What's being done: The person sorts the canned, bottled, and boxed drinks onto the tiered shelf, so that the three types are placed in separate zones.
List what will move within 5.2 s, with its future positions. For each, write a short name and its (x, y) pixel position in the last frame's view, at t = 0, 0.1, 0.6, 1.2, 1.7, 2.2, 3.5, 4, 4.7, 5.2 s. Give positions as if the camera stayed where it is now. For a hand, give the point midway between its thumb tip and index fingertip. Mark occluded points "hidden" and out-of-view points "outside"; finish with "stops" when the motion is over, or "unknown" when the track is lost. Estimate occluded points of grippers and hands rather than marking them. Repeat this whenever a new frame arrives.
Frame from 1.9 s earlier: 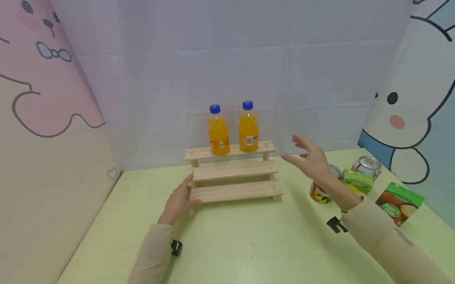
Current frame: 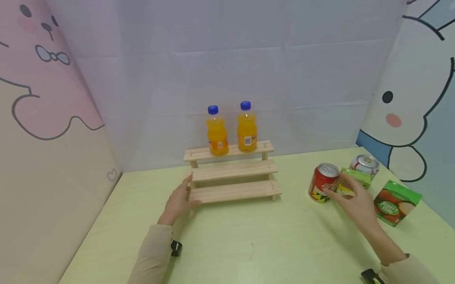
red soda can: (323, 183) (323, 183) (322, 182) (319, 180) (318, 179) (318, 178) (316, 175) (309, 173) (298, 168) (288, 165)
right hand: (332, 180) (332, 181) (331, 182) (323, 178) (322, 171) (320, 167) (317, 164) (310, 161) (298, 157) (287, 154)

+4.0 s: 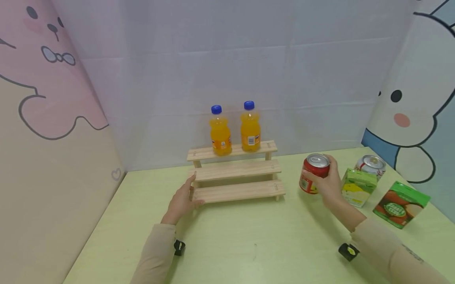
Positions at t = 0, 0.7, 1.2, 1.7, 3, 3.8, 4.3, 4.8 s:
red soda can: (314, 174) (303, 168) (292, 165) (285, 164) (261, 160) (247, 160) (237, 160) (228, 161)
right hand: (314, 162) (302, 157) (291, 154) (282, 153) (256, 150) (241, 149) (231, 150) (223, 150)

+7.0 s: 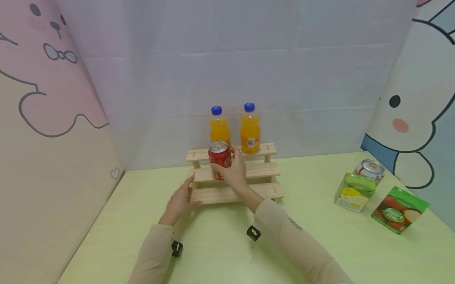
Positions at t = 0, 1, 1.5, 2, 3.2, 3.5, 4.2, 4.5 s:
right hand: (219, 153) (231, 163) (243, 169) (258, 171) (288, 174) (296, 176) (317, 175) (331, 170)

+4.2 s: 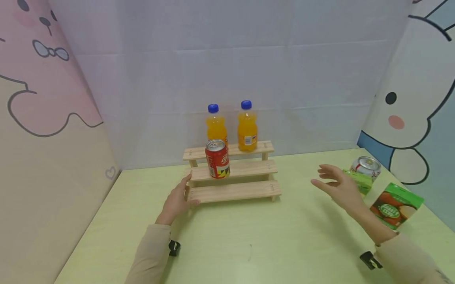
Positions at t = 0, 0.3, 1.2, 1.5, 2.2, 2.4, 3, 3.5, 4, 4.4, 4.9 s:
silver Coca-Cola can: (365, 167) (365, 167) (365, 167) (365, 167) (365, 167) (365, 166) (366, 167) (371, 165) (371, 161) (367, 156) (359, 153)
right hand: (314, 173) (328, 168) (364, 154) (366, 152) (363, 160) (361, 162) (362, 164) (367, 159) (370, 151) (370, 145) (362, 139)

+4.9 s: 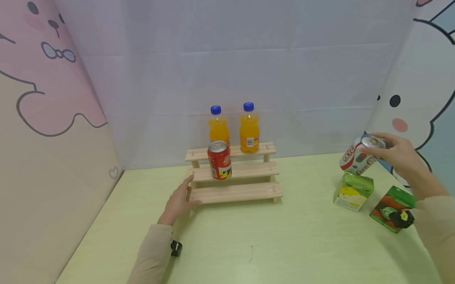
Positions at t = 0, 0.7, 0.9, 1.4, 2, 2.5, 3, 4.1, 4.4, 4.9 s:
silver Coca-Cola can: (360, 155) (348, 151) (344, 152) (331, 153) (317, 154) (306, 154) (296, 153) (276, 156) (270, 157) (261, 160)
right hand: (365, 141) (350, 139) (344, 139) (332, 139) (318, 141) (308, 141) (297, 141) (276, 144) (270, 146) (260, 148)

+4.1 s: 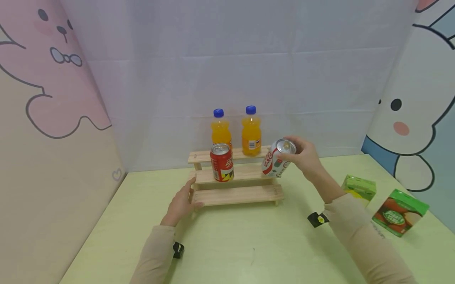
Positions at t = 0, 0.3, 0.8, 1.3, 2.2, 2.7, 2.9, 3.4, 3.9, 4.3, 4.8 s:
silver Coca-Cola can: (278, 159) (272, 160) (263, 162) (256, 161) (250, 160) stops
right hand: (278, 147) (272, 148) (262, 150) (254, 150) (246, 149) (248, 147) (248, 148) (258, 154) (270, 161) (280, 167) (294, 173)

